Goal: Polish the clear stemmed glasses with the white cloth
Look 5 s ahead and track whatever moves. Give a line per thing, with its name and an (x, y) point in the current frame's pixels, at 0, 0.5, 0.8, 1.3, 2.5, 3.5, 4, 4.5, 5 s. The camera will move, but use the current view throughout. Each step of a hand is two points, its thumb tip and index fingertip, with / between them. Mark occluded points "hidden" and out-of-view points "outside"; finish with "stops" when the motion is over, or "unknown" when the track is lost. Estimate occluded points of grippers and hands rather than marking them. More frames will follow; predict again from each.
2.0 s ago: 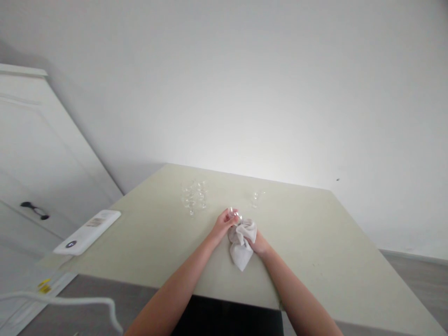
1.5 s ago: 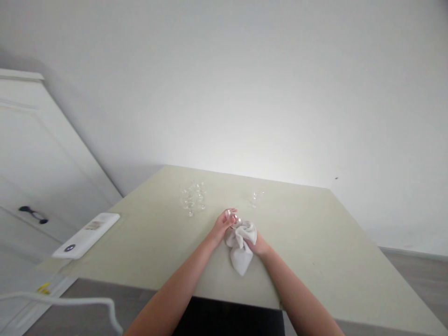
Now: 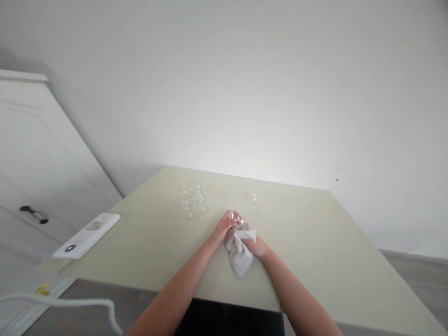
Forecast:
white cloth: (240, 251) (240, 251) (240, 250) (240, 252) (247, 234) (244, 238) (243, 238) (245, 242) (241, 249)
clear stemmed glass: (237, 223) (237, 222) (237, 221) (237, 223) (230, 218) (230, 217) (229, 217) (225, 215) (233, 218)
left hand: (235, 220)/(237, 216) (237, 221)/(236, 213) (235, 222)/(238, 214) (239, 225)/(240, 218) (226, 214)/(228, 206) (234, 217)/(226, 204) (233, 218)/(224, 205) (229, 214)/(220, 203) (238, 221)/(230, 207)
right hand: (237, 238)/(235, 238) (237, 238)/(237, 239) (237, 238)/(235, 236) (237, 238)/(235, 238) (251, 219)/(246, 221) (241, 227)/(240, 229) (240, 229)/(239, 230) (240, 235)/(239, 234) (236, 244)/(234, 239)

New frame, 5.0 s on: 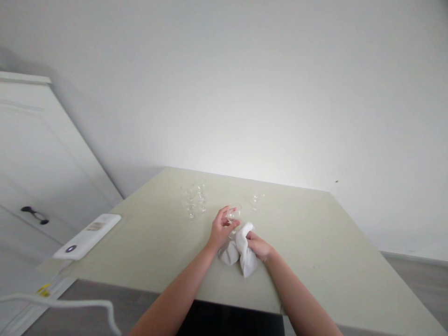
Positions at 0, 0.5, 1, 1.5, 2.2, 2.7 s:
white cloth: (242, 250) (242, 250) (241, 252) (238, 263) (239, 263) hidden
clear stemmed glass: (233, 219) (235, 218) (237, 214) (250, 213) (256, 211) (257, 210)
left hand: (239, 222)/(231, 208) (242, 223)/(233, 209) (239, 225)/(239, 222) (242, 234)/(250, 226) (253, 241)/(259, 232) (245, 227)/(248, 221)
right hand: (237, 245)/(235, 241) (237, 245)/(235, 241) (236, 248)/(234, 243) (238, 265)/(236, 265) (238, 261)/(237, 262) unknown

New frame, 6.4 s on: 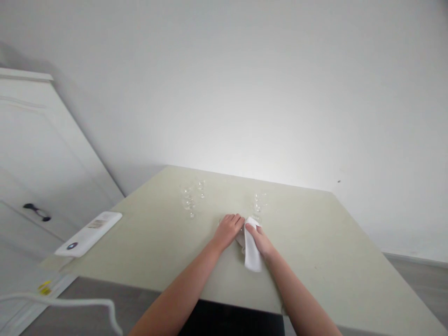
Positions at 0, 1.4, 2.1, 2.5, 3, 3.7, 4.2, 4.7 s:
white cloth: (251, 246) (250, 245) (250, 246) (247, 247) (248, 241) (252, 239) (244, 240) (252, 251)
left hand: (241, 225)/(242, 224) (243, 226)/(244, 224) (238, 224)/(239, 223) (240, 223)/(241, 223) (231, 220)/(234, 219) (231, 220)/(235, 219) (229, 220)/(232, 218) (240, 225)/(241, 225)
right hand: (244, 229)/(243, 228) (246, 229)/(245, 233) (242, 232)/(242, 228) (245, 228)/(244, 228) (247, 230)/(245, 219) (256, 223)/(250, 218) (249, 227)/(243, 228) (247, 231)/(248, 231)

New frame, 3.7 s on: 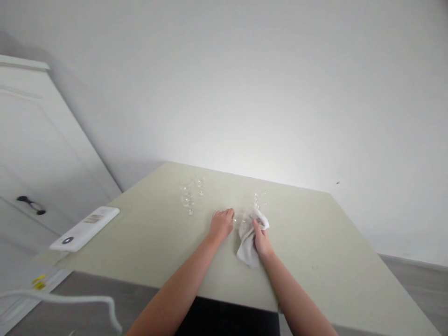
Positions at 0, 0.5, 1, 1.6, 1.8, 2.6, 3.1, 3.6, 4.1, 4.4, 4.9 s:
white cloth: (249, 238) (242, 238) (250, 249) stops
clear stemmed glass: (241, 222) (238, 220) (243, 229) (243, 230) (242, 230) (242, 229) (242, 231) stops
left hand: (230, 218)/(233, 218) (227, 218)/(230, 217) (238, 223)/(239, 224) (238, 223)/(239, 225) (238, 223)/(239, 225) (238, 223)/(238, 225) stops
right hand: (254, 222)/(248, 217) (247, 226)/(241, 226) (245, 230)/(246, 230) (244, 232)/(247, 234) (244, 232)/(247, 236) (243, 231)/(242, 234) (240, 235)/(247, 235) stops

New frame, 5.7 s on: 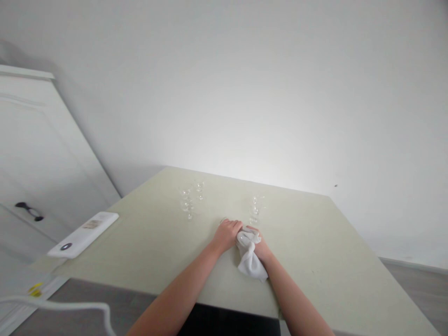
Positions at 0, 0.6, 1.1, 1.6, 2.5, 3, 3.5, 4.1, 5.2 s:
white cloth: (250, 254) (249, 255) (249, 256) (249, 249) (242, 247) (242, 246) (244, 241) (240, 251) (242, 253)
clear stemmed glass: (244, 236) (242, 235) (242, 235) (241, 230) (241, 225) (241, 224) (236, 215) (236, 221) (238, 222)
left hand: (240, 230)/(240, 231) (238, 230)/(239, 231) (237, 229)/(239, 230) (234, 224)/(236, 224) (236, 228)/(239, 223) (237, 226)/(239, 222) (240, 220)/(232, 216) (246, 228)/(240, 223) (243, 221)/(241, 217)
right hand: (240, 238)/(247, 241) (241, 237)/(246, 240) (241, 237)/(246, 240) (245, 235)/(245, 238) (245, 231)/(245, 232) (246, 230)/(248, 232) (248, 230)/(249, 224) (238, 239)/(239, 228) (241, 243)/(239, 238)

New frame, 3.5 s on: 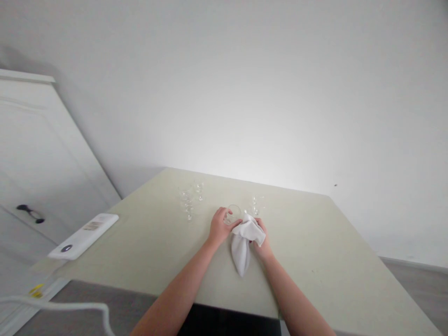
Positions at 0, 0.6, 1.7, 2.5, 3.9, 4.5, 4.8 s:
white cloth: (244, 242) (240, 252) (241, 253) hidden (242, 256) stops
clear stemmed glass: (236, 216) (235, 222) stops
left hand: (240, 221)/(232, 216) (246, 228)/(240, 223) (242, 222)/(241, 217) stops
right hand: (248, 230)/(249, 224) (238, 239)/(239, 229) (241, 243)/(238, 239) unknown

